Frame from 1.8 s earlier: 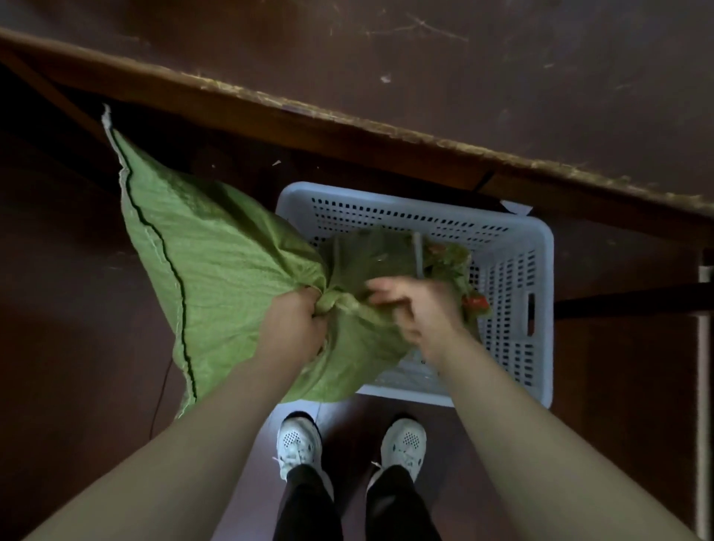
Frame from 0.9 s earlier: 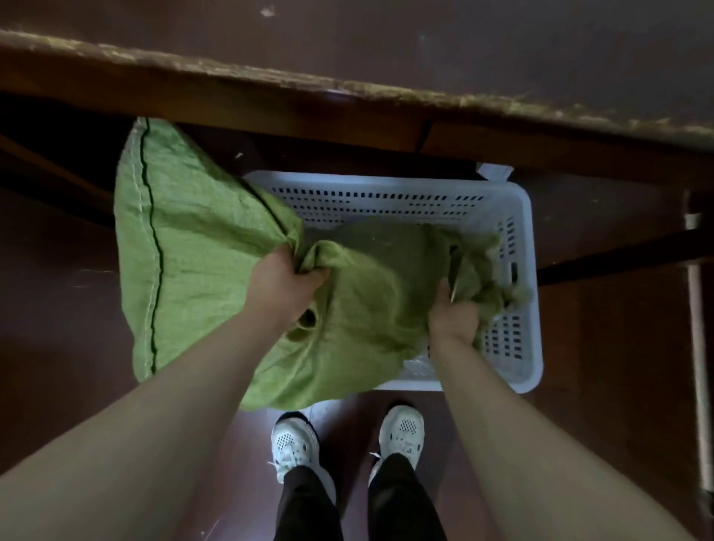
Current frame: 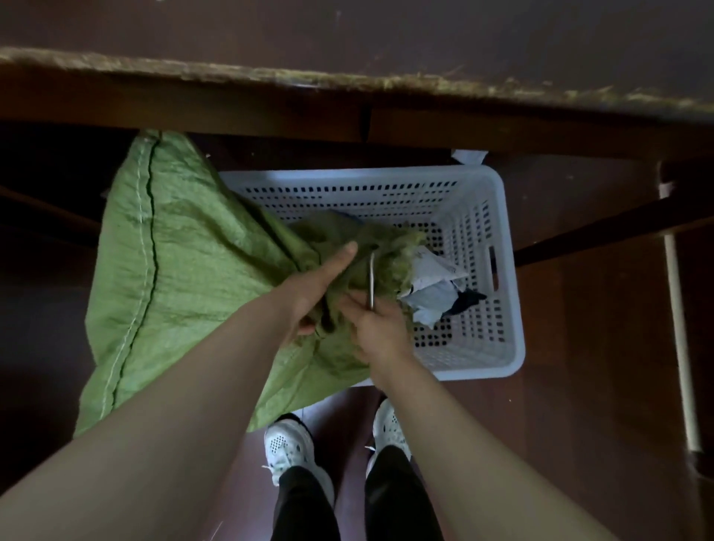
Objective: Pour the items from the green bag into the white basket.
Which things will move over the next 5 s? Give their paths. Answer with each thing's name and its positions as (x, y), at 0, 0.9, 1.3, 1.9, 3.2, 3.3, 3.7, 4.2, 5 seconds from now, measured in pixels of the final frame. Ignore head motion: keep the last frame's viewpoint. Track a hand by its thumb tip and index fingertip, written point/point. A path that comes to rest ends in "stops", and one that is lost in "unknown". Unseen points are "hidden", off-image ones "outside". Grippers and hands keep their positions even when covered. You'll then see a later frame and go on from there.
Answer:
green woven sack: (240, 279) (246, 280) (225, 267) (201, 289) (193, 325) (188, 327) (144, 383) (78, 374) hidden
metal scissors: (371, 281) (446, 261) (502, 302) hidden (247, 267) (254, 259) (144, 212) outside hidden
white plastic mailer with black print: (435, 268) (427, 265) (433, 294) (398, 235) stops
pale grey-blue plastic mailer: (433, 301) hidden hidden (448, 288) (439, 342) stops
left hand: (363, 240)/(342, 275) (314, 262)/(308, 282) (264, 257)/(264, 283) (263, 275)/(255, 284) (148, 295)/(139, 277) (124, 292)/(128, 290) (64, 342)/(46, 338) (14, 366)/(41, 356) unknown
right hand: (340, 297)/(334, 297) (421, 281)/(426, 280) (470, 316)/(504, 313) (415, 312)/(429, 327) (248, 305)/(248, 308) (251, 290)/(263, 301) (92, 244)/(135, 253) outside unknown

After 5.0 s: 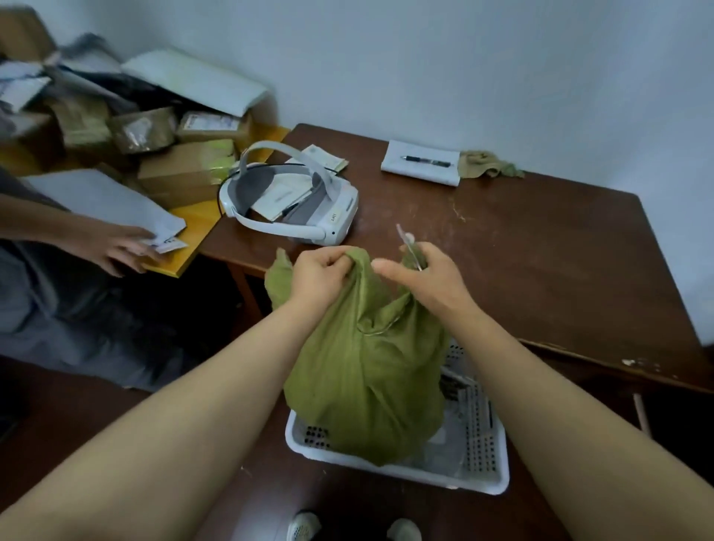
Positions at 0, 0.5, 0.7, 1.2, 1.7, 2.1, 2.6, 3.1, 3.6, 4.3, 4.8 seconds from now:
green woven sack: (366, 357) (379, 355) (398, 350) (383, 319) (290, 373) (298, 406) (333, 397) (330, 391) (352, 386) (364, 385) (357, 389)
metal scissors: (411, 250) (452, 273) (474, 270) (456, 231) (337, 328) (374, 396) (421, 416) (409, 417) (433, 384) (436, 386) (411, 385)
left hand: (349, 257)/(360, 251) (330, 309)/(338, 274) (343, 298)/(331, 300) (317, 250)/(331, 243) (242, 371)/(224, 383) (203, 425)/(162, 440) (345, 424)/(346, 410) (285, 398)/(282, 394) (296, 367)/(293, 360) (313, 368)/(314, 371) (321, 400)/(314, 372)
right hand: (375, 259)/(397, 262) (414, 303)/(416, 293) (446, 289)/(449, 284) (427, 238)/(426, 251) (311, 347)/(316, 320) (371, 407)/(368, 414) (412, 428)/(412, 436) (389, 420)/(396, 431) (424, 380)/(416, 389) (424, 385)/(425, 395) (400, 392)/(402, 397)

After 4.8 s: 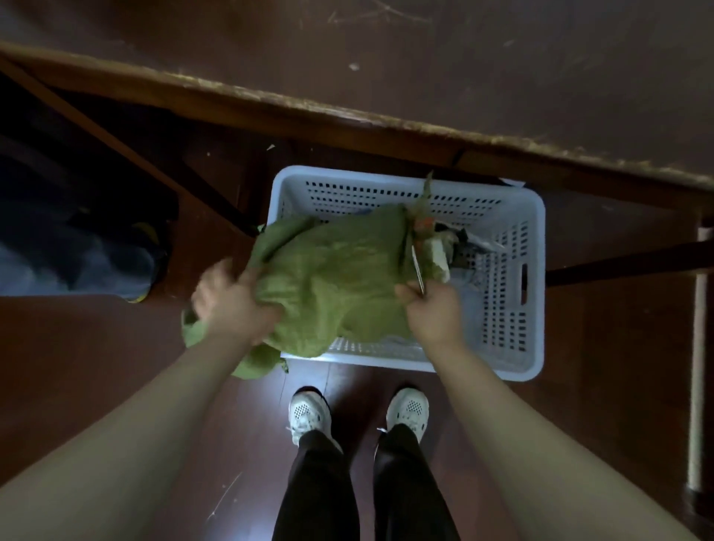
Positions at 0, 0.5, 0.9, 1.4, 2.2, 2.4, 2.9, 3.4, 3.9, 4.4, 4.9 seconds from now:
green woven sack: (329, 284) (336, 274) (337, 276) (336, 278) (334, 283) (332, 283) (336, 281) (329, 286) (330, 273) (289, 296) (284, 316)
metal scissors: (418, 271) (484, 269) (431, 265) (431, 302) (439, 281) (441, 276) (516, 296) (399, 276) (438, 252) (342, 221) (342, 185)
white box parcel: (440, 257) (440, 257) (424, 278) (421, 285) (416, 296) (423, 296) (457, 292) (433, 279) stops
left hand: (273, 307)/(257, 264) (355, 289)/(339, 294) (347, 302)/(326, 309) (347, 284)/(334, 291) (338, 300)/(337, 300) (337, 295)/(334, 294) (341, 298)/(337, 300) (309, 284)/(291, 249) (294, 230)/(293, 229) (314, 346)/(324, 337) (245, 257)/(208, 245)
right hand: (400, 284)/(404, 289) (452, 268)/(443, 282) (415, 289)/(417, 264) (400, 322)/(408, 316) (404, 251)/(415, 251) (415, 266)/(416, 281) (482, 278)/(506, 302) (401, 289)/(398, 290) (426, 276)/(420, 273) (309, 225)/(336, 240) (321, 223)/(326, 219)

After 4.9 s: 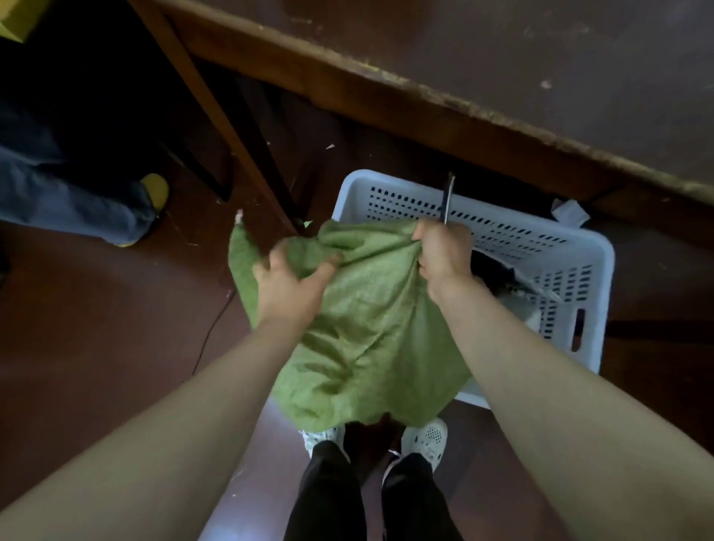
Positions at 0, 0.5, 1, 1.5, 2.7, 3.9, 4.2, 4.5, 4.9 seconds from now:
green woven sack: (363, 323) (359, 293) (345, 295) (336, 339) (344, 300) (361, 303) (358, 316) (357, 326) (379, 330)
metal scissors: (447, 201) (447, 208) (441, 193) (372, 250) (417, 231) (486, 265) (443, 254) (383, 297) (438, 246)
left hand: (337, 257)/(296, 237) (329, 193)/(343, 182) (321, 200)/(333, 192) (358, 336)/(339, 253) (396, 338)/(360, 240) (339, 295)/(354, 277) (372, 344)/(381, 341) (396, 386)/(374, 386) (369, 279)/(379, 291)
right hand: (415, 235)/(423, 232) (419, 214)/(442, 251) (416, 199)/(414, 228) (345, 253)/(346, 284) (386, 237)/(382, 250) (472, 272)/(465, 276) (437, 267)/(431, 275) (390, 317)/(392, 319) (406, 273)/(423, 273)

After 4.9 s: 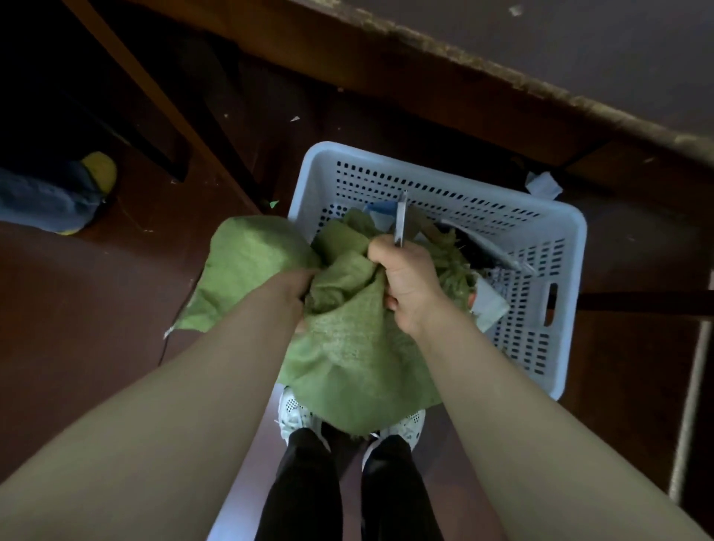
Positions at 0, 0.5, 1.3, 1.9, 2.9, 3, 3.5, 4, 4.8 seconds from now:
green woven sack: (340, 318) (327, 219) (271, 297) (314, 295) (331, 290) (332, 295) (317, 306) (361, 301) (356, 295)
metal scissors: (400, 222) (459, 203) (338, 251) (377, 263) (398, 230) (397, 234) (392, 233) (468, 211) (479, 233)
yellow-brown printed carton: hidden hidden hidden hidden (413, 206) (424, 212) (475, 227) stops
left hand: (330, 262)/(343, 275) (321, 232)/(343, 217) (217, 365)/(176, 348) (323, 248)/(310, 239) (336, 195)/(340, 230) (359, 237)/(347, 245) (381, 287)/(375, 279) (306, 271)/(311, 249) (384, 250)/(370, 252)
right hand: (367, 254)/(384, 253) (406, 230)/(409, 248) (327, 280)/(329, 234) (366, 279)/(357, 273) (371, 253)/(377, 257) (364, 255)/(379, 267) (383, 254)/(390, 255) (416, 242)/(418, 234) (466, 244)/(460, 263)

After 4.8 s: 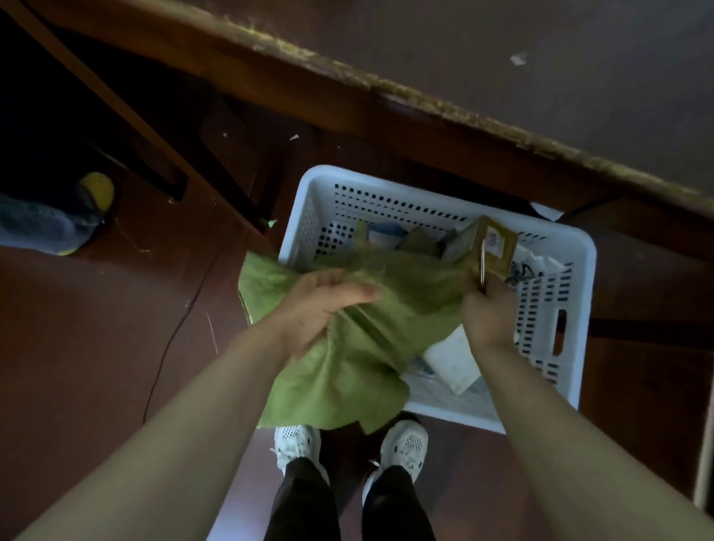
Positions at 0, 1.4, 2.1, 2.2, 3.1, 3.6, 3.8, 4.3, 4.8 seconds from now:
green woven sack: (351, 335) (356, 362) (352, 349) (348, 351) (360, 370) (356, 370) (351, 371) (357, 373) (380, 387)
metal scissors: (483, 265) (415, 316) (400, 277) (393, 285) (398, 283) (374, 249) (344, 278) (360, 290) (398, 306)
blue and white mailer: hidden hidden hidden hidden (346, 261) (327, 277) (332, 272) (339, 289) (365, 295)
left hand: (379, 293)/(366, 289) (338, 295)/(319, 283) (340, 287)/(342, 284) (344, 287)/(349, 280) (356, 356)/(353, 330) (341, 348)/(359, 343) (351, 373)/(357, 370) (345, 307)/(313, 339) (362, 351)/(341, 358)
right hand: (469, 277)/(463, 297) (393, 360)/(392, 356) (363, 273)/(370, 275) (355, 301)/(372, 280) (373, 306)/(393, 303) (376, 260)/(379, 270) (347, 287)/(360, 286) (351, 331)/(371, 314) (384, 329)/(402, 318)

